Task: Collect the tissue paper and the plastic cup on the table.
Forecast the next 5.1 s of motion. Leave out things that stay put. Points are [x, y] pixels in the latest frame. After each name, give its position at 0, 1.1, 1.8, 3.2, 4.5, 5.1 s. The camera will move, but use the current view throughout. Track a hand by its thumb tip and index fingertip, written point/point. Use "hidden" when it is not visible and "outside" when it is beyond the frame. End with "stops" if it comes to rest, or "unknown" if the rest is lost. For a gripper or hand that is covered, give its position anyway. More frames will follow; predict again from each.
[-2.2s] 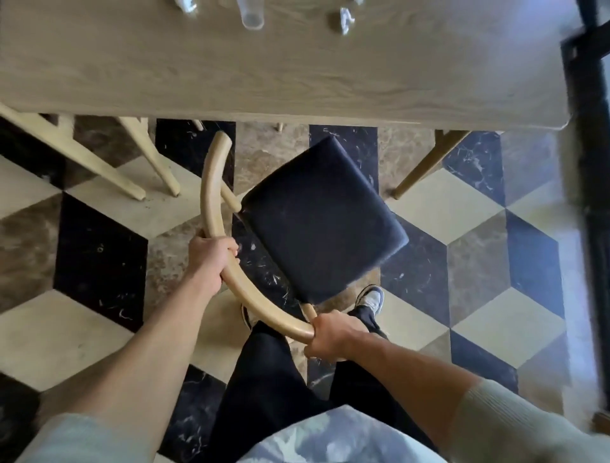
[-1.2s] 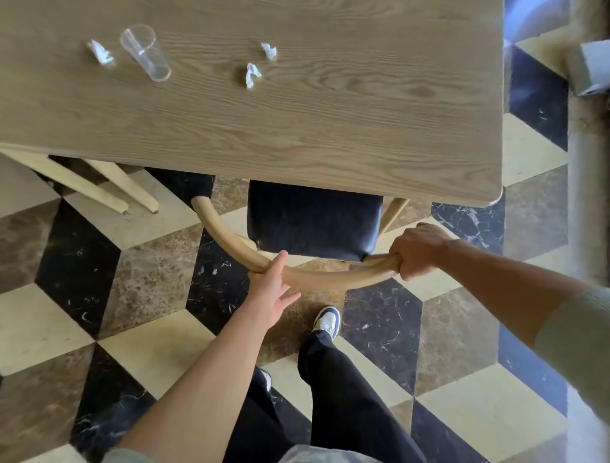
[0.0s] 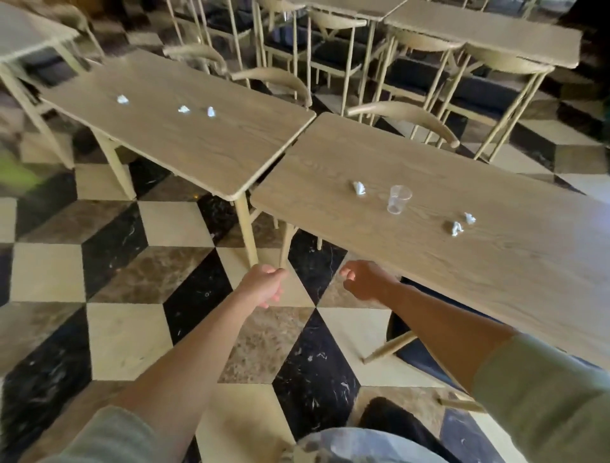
clear plastic cup: [398, 199] [398, 199] [398, 199] [401, 194] [349, 187] [218, 186]
crumpled white tissue: [470, 219] [470, 219] [413, 190] hidden hidden hidden
left hand: [285, 268]/[284, 276] [358, 190]/[360, 186] [406, 184]/[402, 184] [393, 175]/[399, 173] [349, 173]/[347, 174] [214, 184]/[211, 185]
right hand: [349, 278]/[341, 271] [449, 219]/[463, 208] [408, 184]/[408, 183] [401, 197]/[404, 188] [349, 188]/[348, 191] [224, 181]/[216, 177]

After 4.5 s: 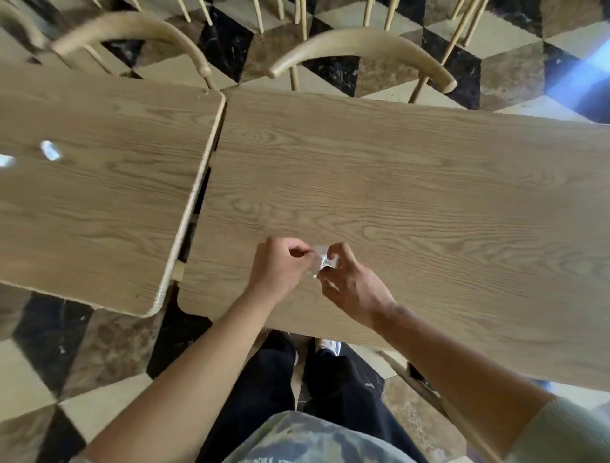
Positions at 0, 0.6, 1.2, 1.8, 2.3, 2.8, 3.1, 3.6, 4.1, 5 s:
clear plastic cup: [322, 262] [94, 346] outside outside outside outside outside outside outside outside
crumpled white tissue: [51, 150] [51, 150] [51, 150] [51, 150] [43, 124] hidden hidden hidden hidden hidden
left hand: [316, 254]/[315, 255] [103, 341]/[101, 337] outside outside outside outside outside outside outside outside
right hand: [325, 278]/[324, 279] [112, 359]/[93, 360] outside outside [6, 128]/[27, 124] outside outside outside outside outside

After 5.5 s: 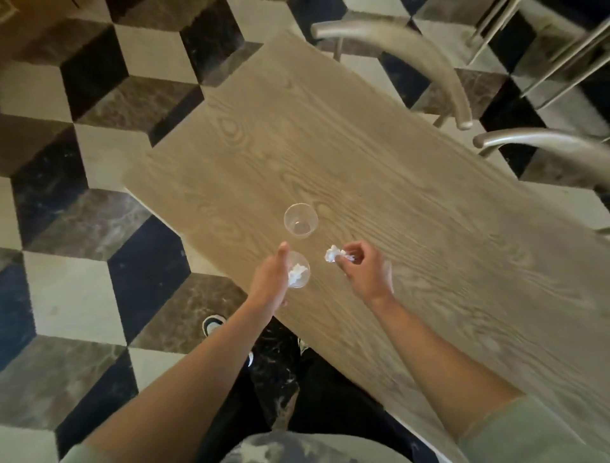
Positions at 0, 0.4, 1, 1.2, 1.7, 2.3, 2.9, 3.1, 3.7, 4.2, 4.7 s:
clear plastic cup: [296, 270] [268, 255] [244, 224] [241, 222] [224, 219] [171, 213] [5, 161] [11, 139] [99, 54] [184, 72] [180, 62]
clear plastic cup: [300, 221] [300, 221] [285, 204] [261, 206] [234, 201] [168, 207] outside [6, 130] [100, 51] [188, 75] [180, 63]
left hand: [282, 240]/[292, 259] [259, 221]/[260, 257] [230, 186]/[237, 218] [224, 182]/[238, 215] [236, 234]/[241, 203] [173, 214]/[167, 194] outside outside [79, 60]/[98, 41] [113, 49]/[125, 52] [143, 2]/[141, 6]
right hand: [336, 257]/[343, 254] [258, 255]/[256, 261] [268, 203]/[291, 182] [239, 208]/[260, 181] [200, 194]/[226, 182] [143, 176]/[154, 194] outside outside [52, 21]/[61, 24] [170, 65]/[196, 73] [176, 68]/[199, 91]

